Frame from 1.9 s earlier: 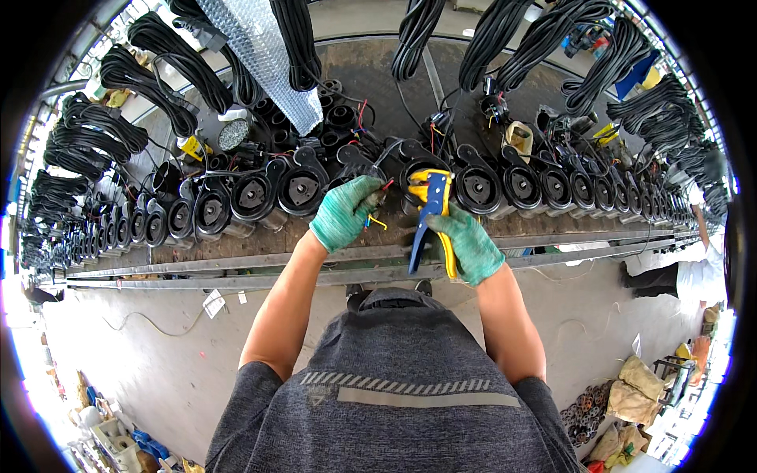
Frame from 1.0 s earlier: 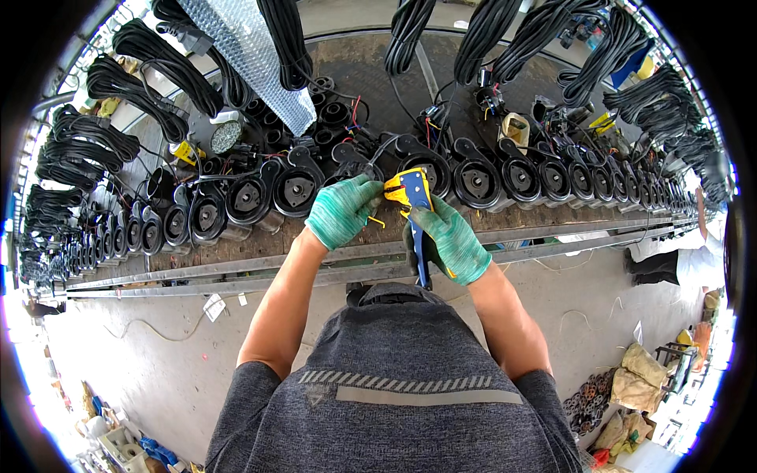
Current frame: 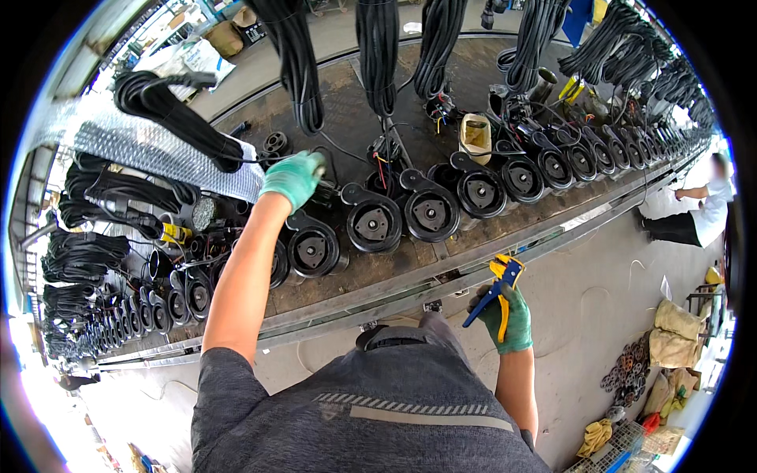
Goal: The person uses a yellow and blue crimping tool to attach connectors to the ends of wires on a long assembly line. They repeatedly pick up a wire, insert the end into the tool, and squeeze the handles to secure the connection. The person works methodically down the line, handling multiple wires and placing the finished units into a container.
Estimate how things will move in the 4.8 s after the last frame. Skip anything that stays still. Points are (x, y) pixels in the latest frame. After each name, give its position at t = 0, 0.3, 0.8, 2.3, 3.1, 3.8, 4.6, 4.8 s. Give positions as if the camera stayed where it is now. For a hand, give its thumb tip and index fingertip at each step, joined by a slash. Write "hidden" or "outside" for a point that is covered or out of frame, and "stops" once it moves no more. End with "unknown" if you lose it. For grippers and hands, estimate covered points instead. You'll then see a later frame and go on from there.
yellow and blue crimping tool: (502, 287) (521, 305) (538, 288) (446, 240) (442, 242) (509, 275) (559, 250) (561, 238)
black motor cap with wires: (386, 154) (386, 154) (379, 158) (398, 222) (396, 224) (373, 206) (356, 149) (358, 161)
left hand: (318, 169)/(318, 162) (365, 170)/(374, 166) (362, 177)/(363, 173) (395, 210)/(395, 197) (404, 223)/(405, 210) (373, 167)/(373, 159) (345, 136)/(340, 131) (346, 170)/(348, 157)
right hand: (507, 285)/(495, 281) (523, 303)/(515, 297) (539, 287)/(531, 286) (444, 252)/(434, 223) (438, 247)/(433, 228) (511, 279)/(502, 265) (557, 250)/(549, 244) (561, 239)/(552, 233)

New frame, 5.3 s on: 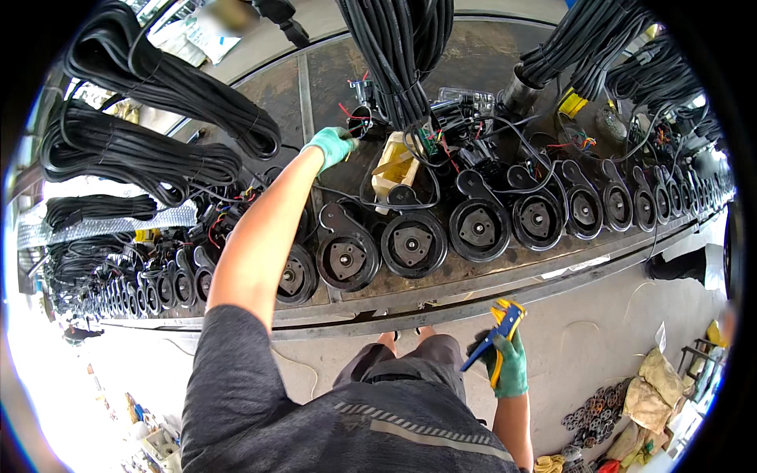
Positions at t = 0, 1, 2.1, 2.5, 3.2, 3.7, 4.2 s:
yellow and blue crimping tool: (503, 331) (499, 347) (425, 182) (459, 170) (470, 179) (474, 178) (465, 179)
cut-open yellowish plastic bottle: (396, 167) (396, 167) (389, 176) (368, 178) (304, 134) (295, 122) (288, 129)
left hand: (356, 144)/(350, 142) (378, 154)/(379, 152) (382, 152)/(392, 131) (345, 164)/(339, 154) (279, 141)/(277, 146) (299, 110)/(305, 111) (361, 127)/(361, 121)
right hand: (496, 338)/(497, 320) (496, 350)/(501, 334) (412, 195)/(411, 191) (442, 180)/(440, 168) (455, 186)/(453, 171) (457, 189)/(455, 175) (451, 175)/(452, 172)

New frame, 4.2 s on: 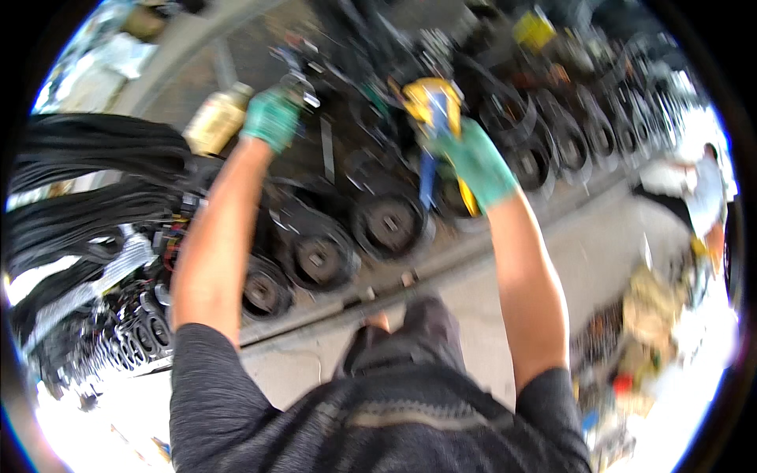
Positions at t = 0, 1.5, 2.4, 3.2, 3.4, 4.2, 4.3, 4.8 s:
yellow and blue crimping tool: (438, 132) (479, 280) (407, 360) (395, 357) (397, 361) (498, 148) (498, 150) (502, 163)
black motor cap with wires: (298, 95) (378, 290) (355, 317) (328, 320) (327, 318) (266, 147) (272, 156) (281, 153)
black motor cap with wires: (300, 57) (300, 57) (300, 57) (300, 57) (300, 57) (300, 57) (300, 57) (288, 89)
left hand: (297, 96)/(295, 89) (386, 298)/(379, 272) (352, 329)/(347, 303) (344, 325)/(338, 308) (341, 319)/(332, 300) (268, 135)/(266, 133) (281, 140)/(273, 135) (290, 53)/(279, 49)
right hand: (421, 131)/(420, 127) (452, 322)/(462, 274) (401, 387)/(387, 342) (393, 381)/(383, 338) (395, 387)/(383, 329) (494, 152)/(485, 136) (500, 153)/(488, 138) (493, 181)/(482, 147)

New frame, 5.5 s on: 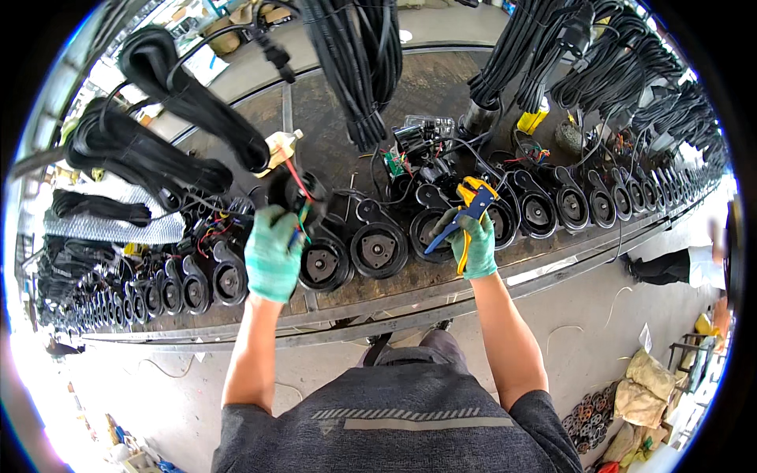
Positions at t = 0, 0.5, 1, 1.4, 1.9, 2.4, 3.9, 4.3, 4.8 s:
yellow and blue crimping tool: (472, 213) (375, 249) (371, 247) (366, 249) (376, 278) (375, 287) (522, 320) (532, 330) (544, 281)
black motor cap with wires: (296, 199) (320, 271) (323, 267) (324, 262) (329, 275) (329, 270) (330, 170) (332, 165) (334, 159)
black motor cap with wires: (414, 142) (414, 142) (414, 142) (414, 142) (414, 142) (414, 142) (414, 142) (413, 147) (440, 180)
left hand: (303, 235)/(296, 219) (330, 294)/(330, 280) (335, 278)/(326, 266) (346, 265)/(343, 256) (340, 269)/(343, 259) (347, 271)/(346, 259) (347, 183)/(347, 179) (398, 136)/(396, 141) (420, 224)/(414, 217)
right hand: (461, 218)/(455, 203) (353, 272)/(364, 237) (353, 266)/(357, 239) (348, 263)/(352, 246) (369, 286)/(362, 266) (369, 295)/(360, 278) (524, 316)/(519, 309) (536, 326)/(529, 321) (536, 295)/(530, 282)

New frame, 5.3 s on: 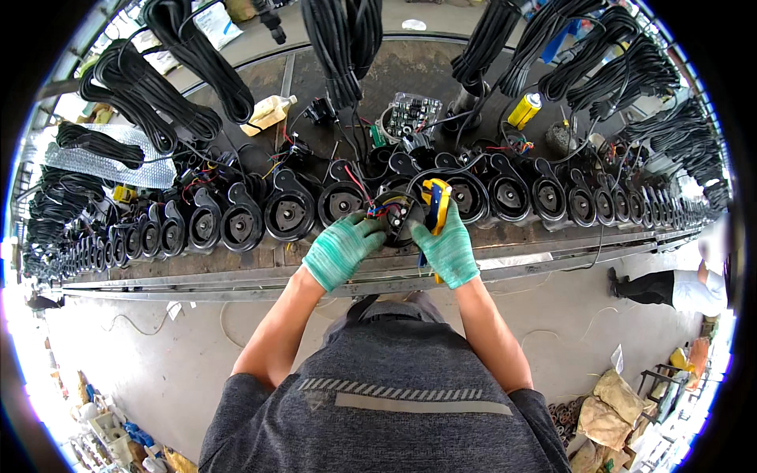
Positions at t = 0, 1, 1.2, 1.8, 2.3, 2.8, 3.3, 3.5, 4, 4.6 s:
yellow and blue crimping tool: (436, 213) (443, 205) (443, 204) (453, 182) (436, 192) (468, 203) (460, 236) (459, 239) (461, 233) (538, 265)
black motor cap with wires: (396, 218) (407, 214) (409, 213) (406, 233) (401, 240) (408, 241) (407, 241) (407, 242) (408, 238) (364, 121)
left hand: (367, 248)/(384, 237) (389, 189)/(395, 184) (394, 192)/(397, 186) (410, 207)/(413, 194) (414, 222)/(418, 212) (407, 215)/(405, 205) (411, 220)/(411, 211) (414, 224)/(413, 213) (413, 214)/(414, 205) (402, 83)/(396, 78)
right hand: (413, 225)/(431, 198) (426, 220)/(434, 195) (427, 218)/(434, 193) (429, 199)/(444, 156) (424, 213)/(436, 164) (454, 206)/(447, 175) (460, 247)/(444, 218) (463, 244)/(446, 218) (464, 233)/(447, 213) (546, 261)/(532, 254)

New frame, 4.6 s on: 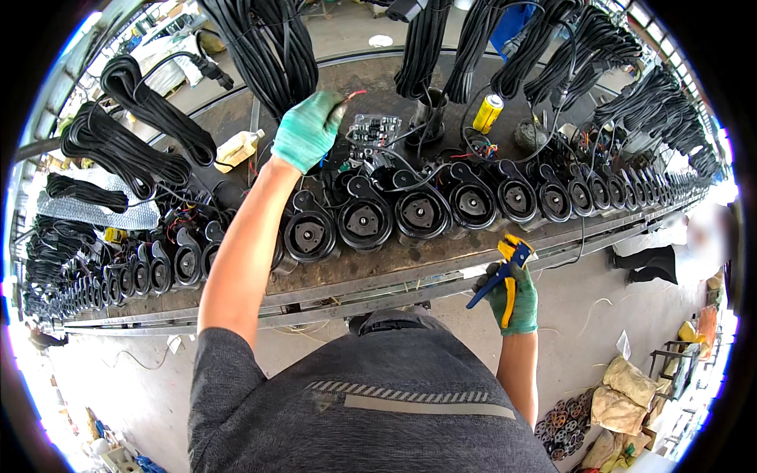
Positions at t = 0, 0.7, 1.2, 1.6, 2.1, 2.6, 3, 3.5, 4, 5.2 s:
yellow and blue crimping tool: (509, 270) (513, 299) (498, 277) (473, 271) (454, 250) (427, 222) (407, 222) (396, 225) (397, 204) (404, 241)
black motor cap with wires: (310, 154) (325, 162) hidden hidden hidden hidden hidden hidden hidden hidden
black motor cap with wires: (376, 166) (376, 166) (375, 167) (381, 155) (388, 197) (374, 218) (368, 214) (362, 212) (359, 220) (359, 218)
left hand: (344, 110)/(339, 106) (383, 192)/(380, 183) (375, 155)/(370, 152) (382, 116)/(380, 108) (382, 156)/(395, 158) (343, 186)/(338, 172) (401, 244)/(404, 224) (382, 226)/(379, 215) (365, 233)/(369, 219) (367, 228)/(365, 216)
right hand: (516, 265)/(501, 259) (517, 293)/(510, 286) (496, 274)/(489, 266) (468, 273)/(462, 262) (432, 255)/(443, 234) (398, 237)/(413, 197) (419, 205)/(398, 194) (379, 231)/(384, 201) (380, 224)/(385, 179) (399, 243)/(390, 222)

